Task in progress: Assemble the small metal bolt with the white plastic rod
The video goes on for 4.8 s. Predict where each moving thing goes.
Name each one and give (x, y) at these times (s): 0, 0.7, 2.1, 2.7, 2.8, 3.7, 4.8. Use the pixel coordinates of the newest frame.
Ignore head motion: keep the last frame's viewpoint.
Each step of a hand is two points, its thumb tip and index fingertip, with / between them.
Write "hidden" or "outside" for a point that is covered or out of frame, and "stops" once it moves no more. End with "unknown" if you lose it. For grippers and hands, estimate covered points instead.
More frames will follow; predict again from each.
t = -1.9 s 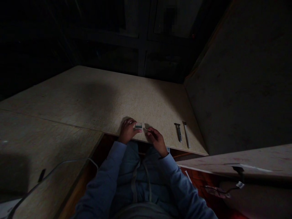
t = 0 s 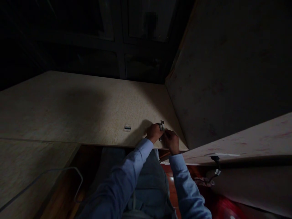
silver and black razor handle: (161, 131) (112, 127) stops
dark razor blade cartridge: (160, 124) (113, 120) stops
white toothbrush with dark bristles: (165, 132) (152, 132) (138, 131) stops
left hand: (162, 132)/(161, 131) (113, 130)/(113, 131) (110, 128)/(110, 133) (110, 128)/(110, 132) (110, 128)/(110, 132) (109, 128)/(110, 131) (108, 129)/(109, 132)
right hand: (164, 133)/(164, 132) (152, 135)/(152, 135) (154, 131)/(153, 131) (154, 131)/(153, 131) (154, 131)/(153, 131) (156, 129)/(155, 130) (158, 130)/(156, 130)

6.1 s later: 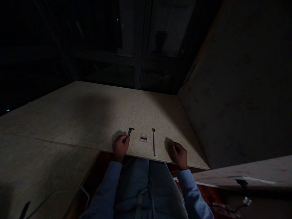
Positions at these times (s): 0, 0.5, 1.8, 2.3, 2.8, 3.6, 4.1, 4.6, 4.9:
silver and black razor handle: (129, 134) (129, 134) (130, 134) (141, 144) (146, 145) (148, 150) (149, 152) stops
dark razor blade cartridge: (131, 129) (131, 129) (132, 129) (144, 130) (148, 136) (156, 142) (156, 146) stops
right hand: (171, 144)/(169, 144) (171, 144)/(169, 144) (170, 145)/(169, 144) (170, 145)/(168, 144) (170, 145)/(168, 144) (155, 145)/(154, 137) (157, 151)/(156, 140) (159, 149)/(157, 140) (159, 149)/(157, 139)

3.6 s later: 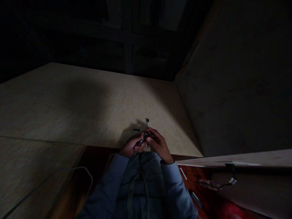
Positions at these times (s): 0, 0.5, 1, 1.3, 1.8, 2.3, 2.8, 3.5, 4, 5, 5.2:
silver and black razor handle: (141, 143) (142, 146) (143, 147) (143, 146) (141, 146) (141, 147) (142, 147) (142, 146) (145, 143) (144, 139) (145, 138)
dark razor blade cartridge: (149, 134) (149, 139) (151, 138) (150, 137) (149, 139) (149, 139) (151, 139) (157, 137) (162, 137) (168, 139) (167, 138)
left hand: (144, 134)/(146, 140) (144, 139)/(146, 145) (146, 141)/(148, 144) (147, 140)/(147, 144) (145, 140)/(145, 148) (145, 141)/(145, 148) (147, 141)/(146, 148) (145, 139)/(146, 148) (146, 134)/(150, 139) (146, 128)/(151, 131) (148, 129)/(151, 129)
right hand: (148, 138)/(147, 129) (150, 145)/(150, 133) (152, 143)/(151, 132) (152, 143)/(151, 132) (150, 145)/(150, 132) (150, 145)/(150, 133) (152, 144)/(153, 133) (159, 141)/(156, 133) (163, 140)/(161, 134) (169, 141)/(166, 136) (167, 141)/(166, 136)

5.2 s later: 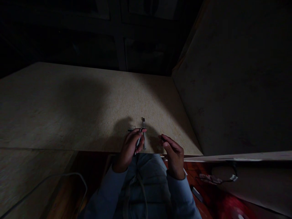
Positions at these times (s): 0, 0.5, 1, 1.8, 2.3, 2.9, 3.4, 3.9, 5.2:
silver and black razor handle: (138, 141) (145, 125) (150, 131) (155, 136) (154, 132) stops
dark razor blade cartridge: (163, 139) (169, 135) (170, 136) (175, 137) (176, 136) (178, 127) (168, 123) (164, 123) (165, 125)
white toothbrush with dark bristles: (144, 134) (144, 134) (144, 134) (144, 134) (152, 121) (151, 136) (147, 141) hidden hidden
left hand: (142, 131)/(146, 130) (150, 126)/(151, 126) (154, 132)/(153, 132) (156, 128)/(153, 123) (152, 130)/(150, 127) (144, 142)/(145, 138) (145, 142)/(144, 141) (140, 136)/(145, 138) (148, 149)/(150, 138)
right hand: (163, 143)/(163, 137) (167, 141)/(170, 131) (168, 141)/(171, 132) (175, 142)/(175, 134) (176, 140)/(175, 133) (184, 130)/(177, 124) (173, 125)/(169, 119) (166, 126)/(165, 120) (163, 131)/(166, 119)

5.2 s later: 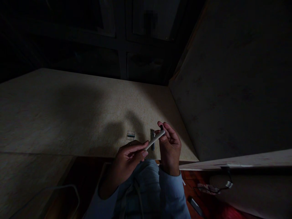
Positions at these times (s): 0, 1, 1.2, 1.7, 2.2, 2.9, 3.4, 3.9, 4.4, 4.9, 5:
dark razor blade cartridge: (163, 130) (157, 127) (156, 126) (160, 128) (158, 133) (153, 132) (146, 137) (142, 139) (141, 143) (147, 143) (150, 141)
white toothbrush with dark bristles: (152, 142) (152, 140) (148, 137) (152, 140) (146, 136) (140, 134) (136, 136) (132, 135) (134, 137) (141, 136) (141, 137)
left hand: (148, 152)/(150, 142) (146, 147)/(147, 143) (144, 143)/(144, 140) (145, 147)/(147, 144) (142, 142)/(144, 139) (140, 141)/(139, 139) (143, 139)/(143, 149) (139, 136)/(138, 145) (138, 136)/(140, 144) (141, 138)/(146, 147) (140, 138)/(145, 148)
right hand: (162, 135)/(164, 125) (160, 134)/(158, 123) (159, 134)/(157, 124) (163, 135)/(161, 124) (159, 138)/(160, 126) (150, 138)/(156, 127) (143, 142)/(148, 127) (147, 141)/(145, 134) (142, 151)/(143, 135) (146, 152)/(146, 137) (148, 148)/(149, 135)

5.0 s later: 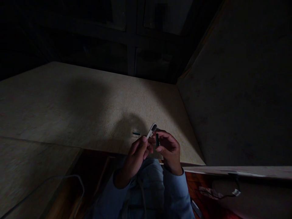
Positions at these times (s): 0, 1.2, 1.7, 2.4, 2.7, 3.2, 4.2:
dark razor blade cartridge: (157, 141) (163, 140) (170, 134) (162, 135) (164, 133) (164, 133) (165, 140)
white toothbrush with dark bristles: (149, 136) (153, 139) (159, 142) (152, 136) (155, 143) (156, 144) (154, 143)
left hand: (149, 137)/(152, 147) (152, 145)/(155, 144) (157, 147)/(161, 144) (150, 143)/(154, 138) (150, 148)/(154, 142) (149, 150)/(154, 143) (149, 149)/(152, 144)
right hand: (156, 148)/(156, 134) (162, 147)/(163, 133) (172, 140)/(167, 129) (163, 141)/(162, 129) (162, 142)/(163, 130) (163, 141)/(164, 129) (166, 145)/(162, 133)

